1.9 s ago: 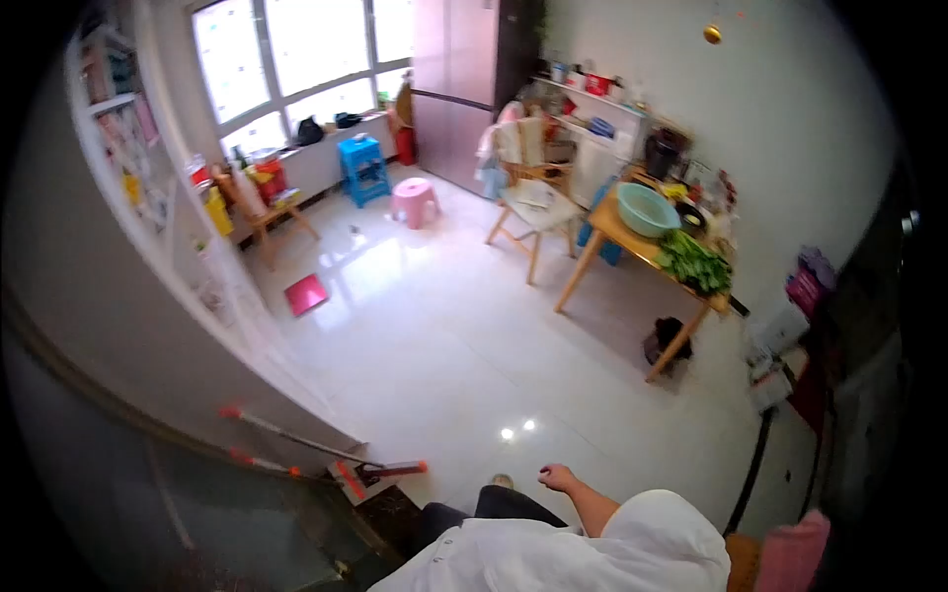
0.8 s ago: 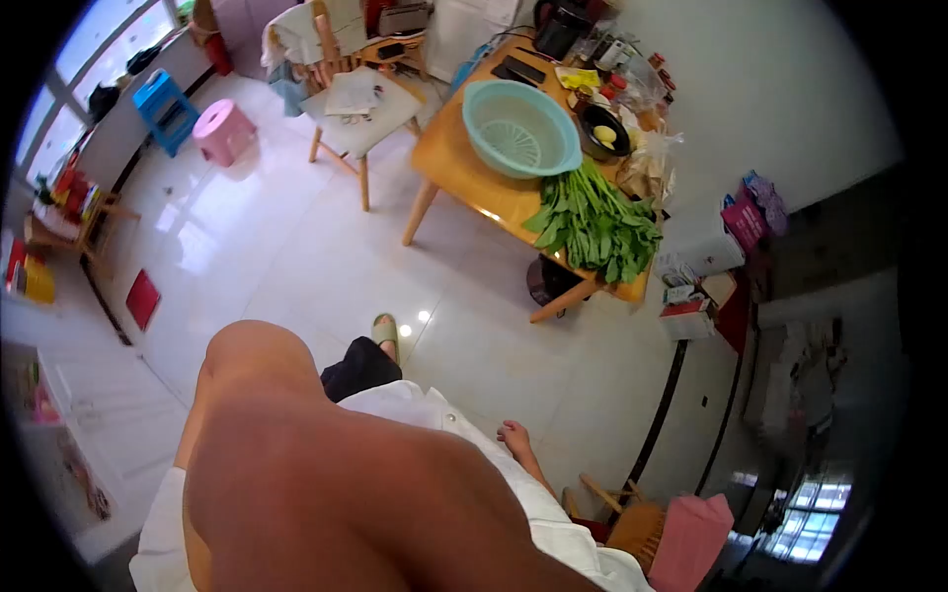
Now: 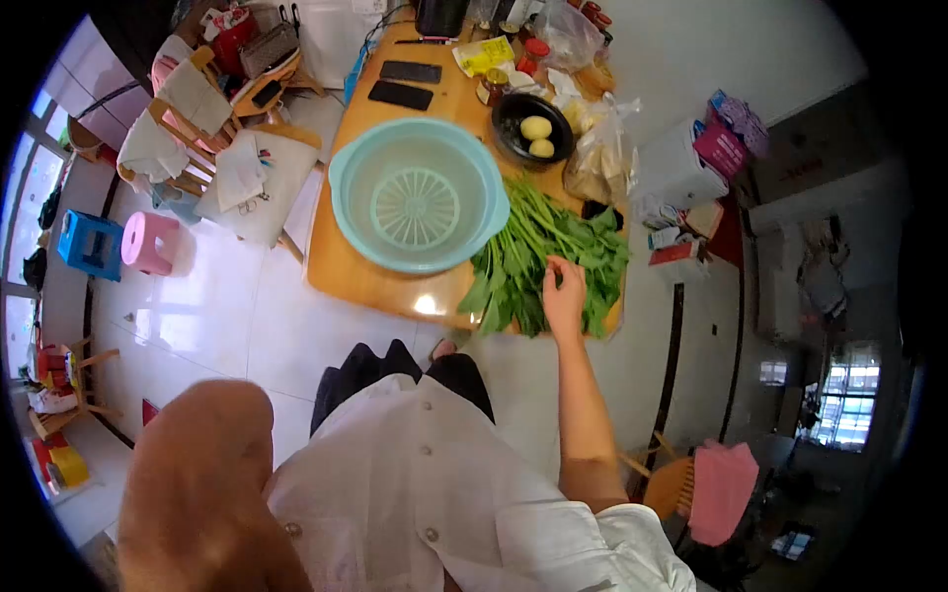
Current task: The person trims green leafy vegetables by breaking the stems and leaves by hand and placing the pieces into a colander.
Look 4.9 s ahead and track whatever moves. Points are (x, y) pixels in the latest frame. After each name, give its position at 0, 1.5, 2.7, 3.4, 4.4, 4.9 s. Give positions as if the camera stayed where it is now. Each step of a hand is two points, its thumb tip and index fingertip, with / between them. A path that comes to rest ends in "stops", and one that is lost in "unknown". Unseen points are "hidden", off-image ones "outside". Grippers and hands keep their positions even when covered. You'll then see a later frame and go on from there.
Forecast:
leafy green sprig: (545, 281) (498, 248) (499, 235) (518, 227) (518, 230) (480, 247)
right hand: (551, 271)/(553, 261) (503, 221)/(500, 216) (510, 214)/(510, 210) (517, 209)/(519, 204) (500, 211)/(500, 198) (479, 219)/(477, 210)

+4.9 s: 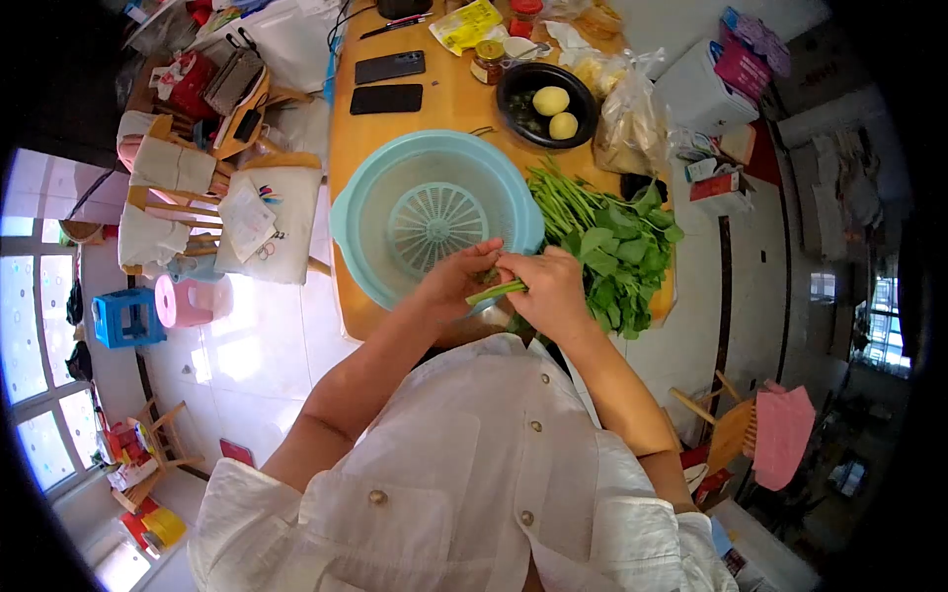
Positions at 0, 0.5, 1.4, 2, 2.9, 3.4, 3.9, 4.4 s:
leafy green sprig: (518, 290) (571, 259) (550, 258) (549, 272) (632, 256) (605, 276) (590, 280) (612, 279)
left hand: (489, 254)/(499, 242) (448, 245)/(453, 235) (466, 268)/(467, 243) (521, 277)/(523, 261) (585, 246)/(584, 231) (592, 232)/(591, 246) (588, 235)/(587, 248) (581, 244)/(580, 230)
right hand: (512, 280)/(508, 273) (558, 257)/(556, 247) (535, 254)/(539, 247) (525, 269)/(525, 272) (633, 225)/(615, 230) (609, 235)/(598, 244) (598, 224)/(596, 221) (613, 235)/(603, 250)

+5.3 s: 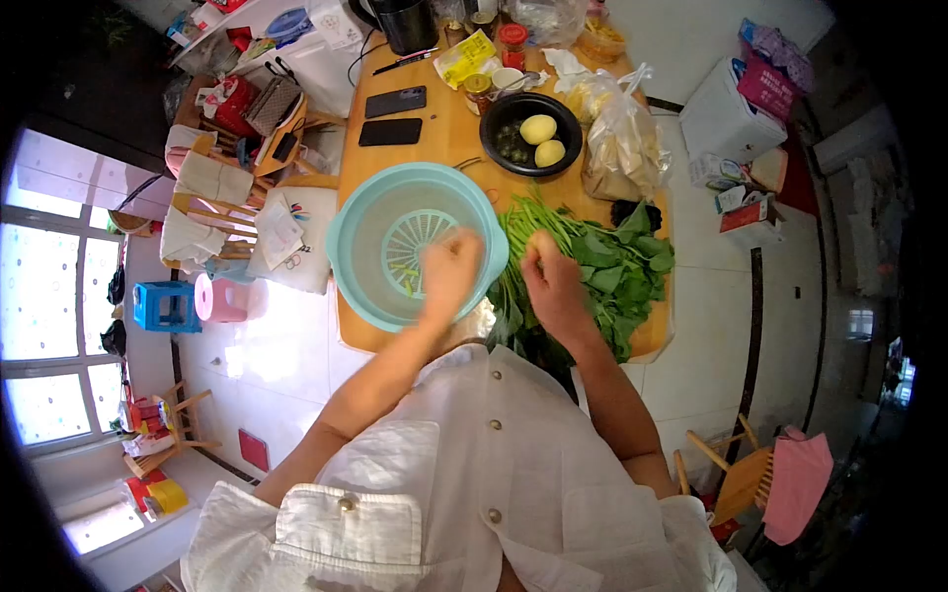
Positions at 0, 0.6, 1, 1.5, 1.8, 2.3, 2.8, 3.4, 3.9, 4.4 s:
leafy green sprig: (545, 299) (523, 302) (524, 298) (577, 297) (597, 293) (550, 292) hidden hidden hidden hidden
bunch of leafy green stems: (567, 278) (567, 278) (567, 278) (567, 278) (567, 278) (567, 278) (567, 278) (545, 291) stops
left hand: (474, 243)/(480, 245) (499, 298)/(509, 289) (466, 276)/(470, 279) (439, 260)/(449, 265) (415, 278)/(396, 264) (458, 319)/(454, 282) (460, 313)/(457, 283) (476, 247)/(479, 241) (475, 244)/(467, 249) (427, 237)/(430, 248)
right hand: (525, 257)/(534, 256) (504, 286)/(511, 285) (504, 278)/(509, 273) (563, 267)/(553, 256) (596, 259)/(577, 254) (527, 259)/(527, 255) (528, 267)/(533, 262) (518, 264)/(523, 265) (505, 259)/(513, 257) (522, 264)/(530, 269)

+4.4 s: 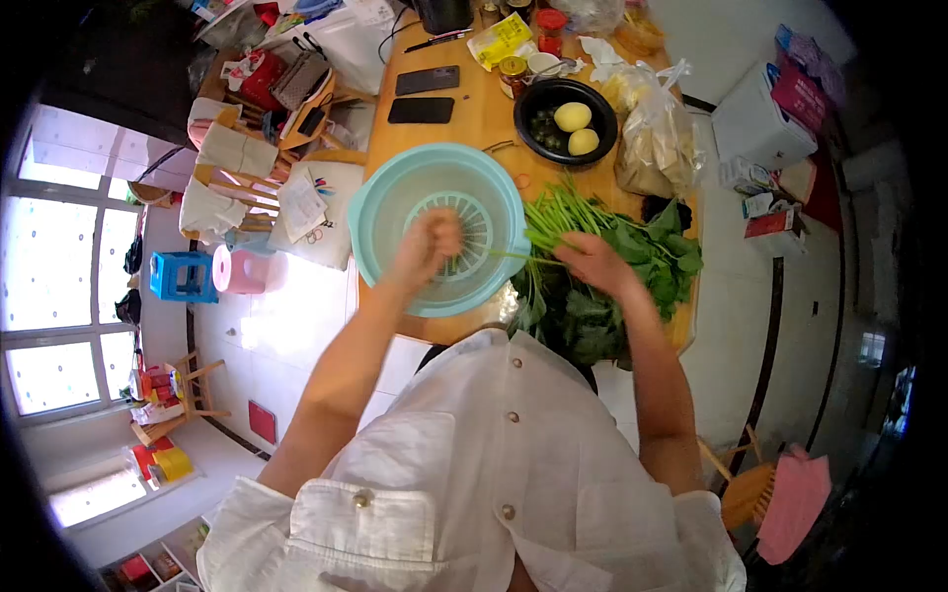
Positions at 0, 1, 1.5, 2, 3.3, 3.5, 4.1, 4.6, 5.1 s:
left hand: (456, 218)/(459, 230) (528, 240)/(526, 262) (521, 257)/(522, 247) (516, 260)/(504, 268) (491, 244)/(490, 243) (454, 239)/(453, 234) (475, 237)/(474, 239) (528, 253)/(530, 243) (523, 257)/(526, 244)
right hand: (552, 253)/(559, 259) (541, 250)/(545, 256) (536, 248)/(535, 265) (532, 256)/(522, 263) (554, 258)/(549, 254) (560, 256)/(556, 253) (547, 255)/(543, 250) (544, 270)/(536, 260) (534, 262)/(530, 265)

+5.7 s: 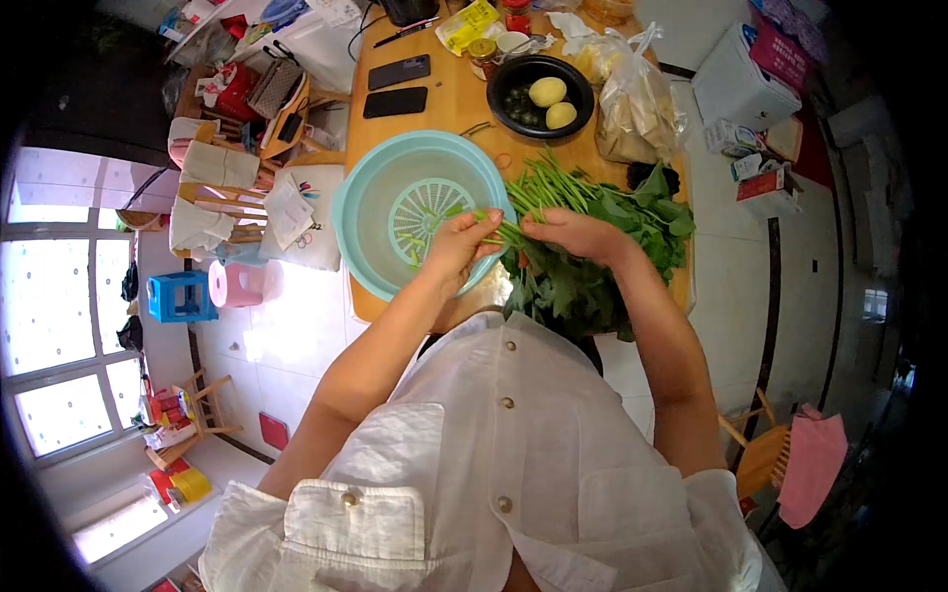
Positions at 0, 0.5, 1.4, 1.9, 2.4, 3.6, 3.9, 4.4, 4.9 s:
left hand: (497, 214)/(502, 217) (491, 241)/(490, 238) (493, 252)/(487, 255) (450, 231)/(447, 228) (514, 248)/(516, 237) (494, 244)/(487, 246) (450, 222)/(450, 228) (478, 210)/(475, 200) (517, 218)/(529, 219)
right hand: (522, 230)/(525, 244) (523, 240)/(533, 240) (524, 236)/(535, 234) (543, 240)/(546, 236) (530, 261)/(533, 234) (521, 247)/(534, 247) (534, 237)/(546, 245) (540, 233)/(537, 238) (537, 221)/(529, 218)

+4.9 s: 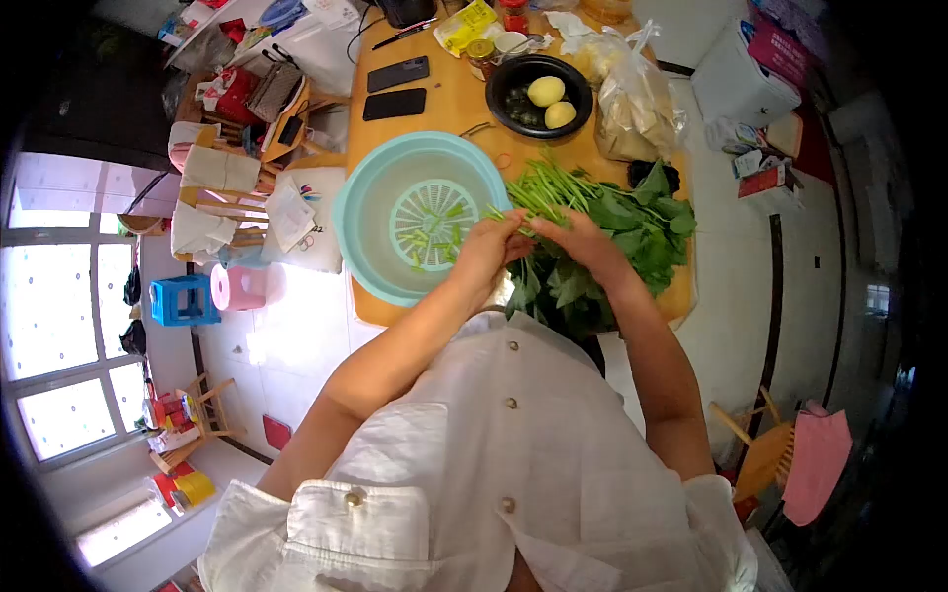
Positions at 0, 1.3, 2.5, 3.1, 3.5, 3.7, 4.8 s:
bunch of leafy green stems: (567, 265) (587, 260) (572, 257) (575, 249) (564, 253) (561, 254) (583, 261)
left hand: (517, 217)/(529, 218) (453, 171)/(466, 178) (547, 198)/(555, 192) (509, 176)/(525, 181) (528, 190)/(537, 181) (532, 196)/(541, 187) (518, 200)/(526, 177)
right hand: (537, 220)/(530, 217) (595, 209)/(577, 209) (552, 223)/(549, 232) (611, 185)/(598, 192) (542, 215)/(549, 216) (546, 211)/(548, 209) (560, 230)/(554, 215)

